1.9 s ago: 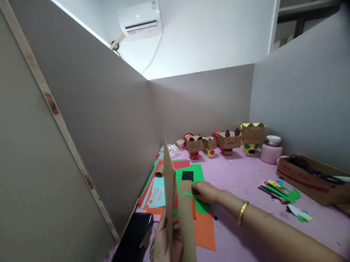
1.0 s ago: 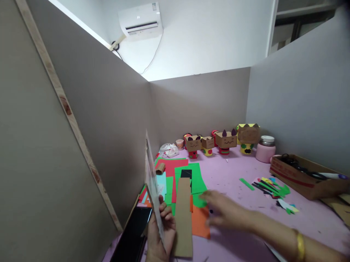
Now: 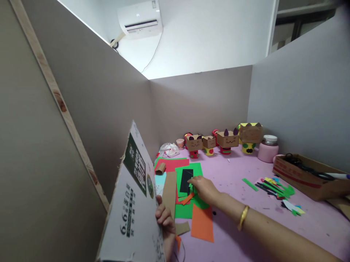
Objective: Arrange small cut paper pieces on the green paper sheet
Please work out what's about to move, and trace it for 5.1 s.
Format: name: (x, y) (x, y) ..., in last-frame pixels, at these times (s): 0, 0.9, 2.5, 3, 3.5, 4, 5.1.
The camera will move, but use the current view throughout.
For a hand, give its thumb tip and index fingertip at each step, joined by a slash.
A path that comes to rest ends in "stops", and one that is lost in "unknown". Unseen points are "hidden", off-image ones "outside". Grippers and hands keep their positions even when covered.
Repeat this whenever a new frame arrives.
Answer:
large cardboard sheet with printed back: (134, 204) (159, 194) (169, 190) (173, 190) stops
left hand: (163, 213)/(157, 197) (165, 208)/(164, 200) (170, 208)/(167, 197) (169, 205)/(168, 199) (168, 205)/(169, 201) (170, 205)/(169, 200) (172, 205)/(171, 197)
right hand: (195, 188)/(186, 185) (198, 192)/(192, 190) (194, 186)/(196, 182) (192, 185)/(193, 182) (192, 185)/(194, 184) (192, 187)/(194, 185) (198, 188)/(201, 185)

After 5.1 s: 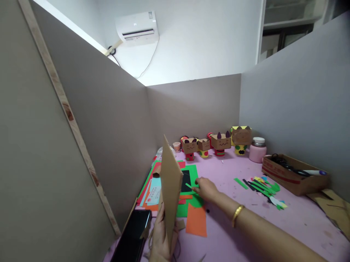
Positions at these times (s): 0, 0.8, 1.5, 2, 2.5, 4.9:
large cardboard sheet with printed back: (171, 191) (170, 189) (170, 191) (170, 191) (170, 190) (162, 188)
thin green paper strip: (189, 186) (260, 188) stops
orange paper strip: (186, 197) (184, 191) (182, 194) (182, 193) (184, 187) (239, 183)
orange paper rectangle: (196, 220) (196, 220) (196, 220) (196, 220) (196, 220) (178, 186)
right hand: (193, 188)/(196, 186) (186, 195)/(188, 193) (183, 196)/(184, 194) (183, 195)/(186, 195) (184, 187)/(185, 190) (194, 187)/(183, 176)

